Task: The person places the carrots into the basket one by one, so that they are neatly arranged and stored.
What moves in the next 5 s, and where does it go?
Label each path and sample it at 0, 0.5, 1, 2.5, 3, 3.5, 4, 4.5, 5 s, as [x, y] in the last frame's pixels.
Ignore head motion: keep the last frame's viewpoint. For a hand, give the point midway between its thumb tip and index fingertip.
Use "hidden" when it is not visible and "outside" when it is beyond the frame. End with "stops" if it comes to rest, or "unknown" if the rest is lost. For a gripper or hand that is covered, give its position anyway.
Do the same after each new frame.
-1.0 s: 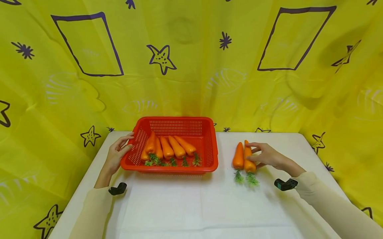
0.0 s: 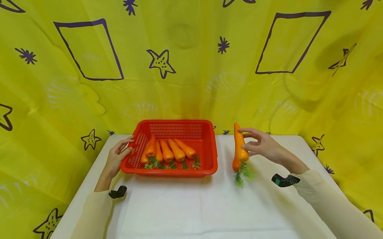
light orange toy carrot with green leaves: [241, 146] [215, 136] [181, 137] [161, 148] stops
right hand: [243, 139] [217, 131] [182, 132] [162, 143] [167, 137] [195, 131] [234, 135] [261, 144] [260, 146]

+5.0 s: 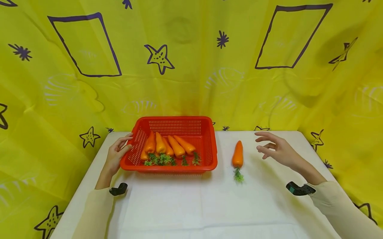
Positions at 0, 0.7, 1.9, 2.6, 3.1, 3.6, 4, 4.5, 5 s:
dark orange toy carrot with green leaves: [238, 155] [238, 155] [237, 155] [241, 150] [250, 139] [246, 132] [232, 129] [209, 126] [183, 132]
right hand: [259, 142] [242, 148] [237, 151] [243, 145] [252, 134] [246, 127] [232, 124] [207, 122] [181, 129]

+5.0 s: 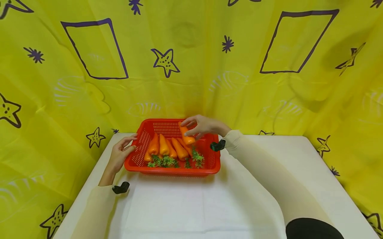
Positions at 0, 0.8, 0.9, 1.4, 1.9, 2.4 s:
dark orange toy carrot with green leaves: [187, 135] [176, 145] stops
left hand: [139, 142] [138, 142] [139, 143] [139, 143] [139, 143] [133, 129]
right hand: [185, 131] [173, 140] [173, 141] [173, 141] [173, 139] [179, 126]

